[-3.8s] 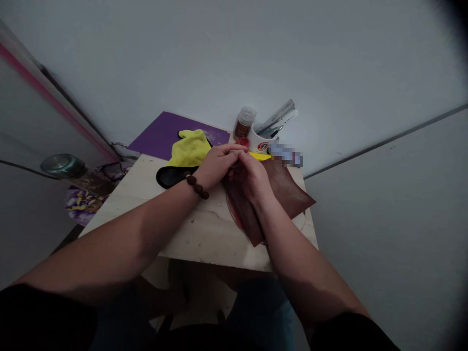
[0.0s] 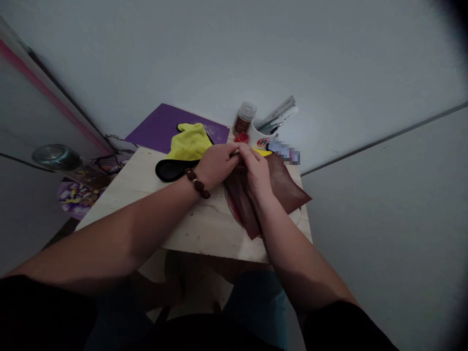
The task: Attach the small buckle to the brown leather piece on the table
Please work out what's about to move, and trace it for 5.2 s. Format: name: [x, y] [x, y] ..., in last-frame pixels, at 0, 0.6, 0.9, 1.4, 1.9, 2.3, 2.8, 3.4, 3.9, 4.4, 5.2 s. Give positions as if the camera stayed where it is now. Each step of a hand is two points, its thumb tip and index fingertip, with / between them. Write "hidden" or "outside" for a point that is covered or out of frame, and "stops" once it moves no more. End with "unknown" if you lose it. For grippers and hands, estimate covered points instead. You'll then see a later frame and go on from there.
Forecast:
small pale buckle: [237, 151] [240, 149] [242, 151] [244, 145] [241, 150] [252, 156] [250, 150] [245, 145] [239, 147] [244, 146] [241, 147]
left hand: [243, 153]/[251, 151] [242, 153]/[251, 141] [247, 159]/[254, 143] [254, 151]/[255, 145] [245, 133]/[252, 148] [254, 149]/[260, 144] [255, 158]/[261, 145] [246, 147]/[248, 148] [239, 137]/[238, 151] [242, 145]/[246, 142] [244, 155]/[251, 138]
right hand: [242, 145]/[237, 153] [244, 145]/[241, 146] [246, 146]/[246, 150] [245, 148]/[244, 151] [241, 145]/[239, 154] [248, 145]/[248, 154] [247, 145]/[243, 149] [244, 144]/[246, 150] [242, 146]/[239, 153] [249, 142]/[244, 145] [246, 147]/[248, 142]

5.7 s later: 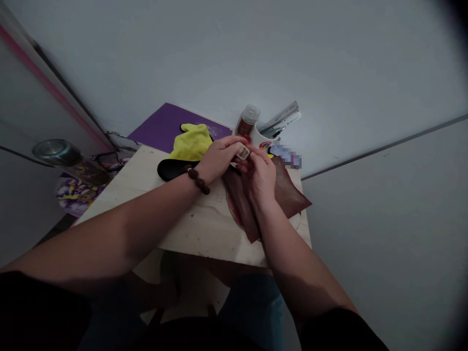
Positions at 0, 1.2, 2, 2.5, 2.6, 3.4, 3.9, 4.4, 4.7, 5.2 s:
left hand: [242, 147]/[249, 145] [242, 145]/[249, 137] [243, 146]/[249, 142] [247, 150]/[252, 146] [246, 150]/[249, 154] [246, 148]/[244, 158] [248, 147]/[244, 158] [254, 149]/[252, 155] [259, 147]/[245, 156] [252, 146]/[241, 157]
right hand: [249, 152]/[247, 147] [237, 154]/[235, 153] [237, 153]/[237, 155] [237, 152]/[238, 156] [236, 152]/[237, 158] [240, 156]/[239, 157] [238, 156]/[237, 158] [249, 145]/[244, 150] [248, 142]/[236, 154] [254, 141]/[236, 158]

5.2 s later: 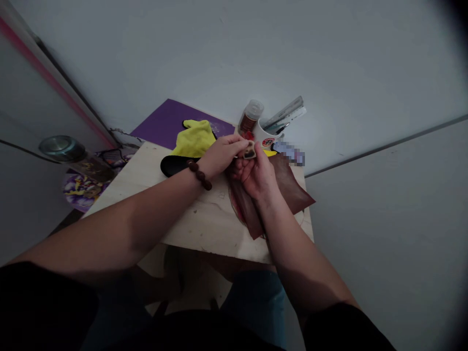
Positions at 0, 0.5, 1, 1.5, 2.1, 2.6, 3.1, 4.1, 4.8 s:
right hand: [257, 136]/[239, 154] [252, 138]/[241, 149] [244, 145]/[241, 150] [240, 153]/[239, 150] stops

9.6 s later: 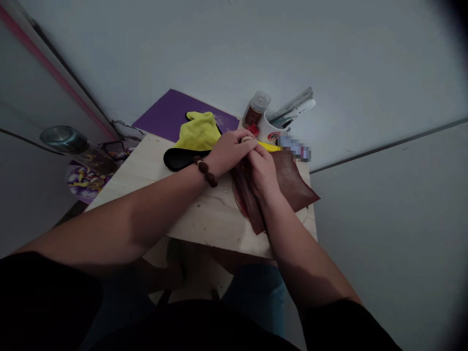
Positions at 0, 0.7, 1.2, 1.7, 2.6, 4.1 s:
small pale buckle: [248, 138] [247, 139] [251, 149] [260, 145] [257, 137] [256, 136]
right hand: [243, 144]/[238, 145] [243, 144]/[238, 146] [254, 137]/[245, 145] [269, 133]/[256, 150] [264, 134]/[253, 150] [262, 135]/[251, 147]

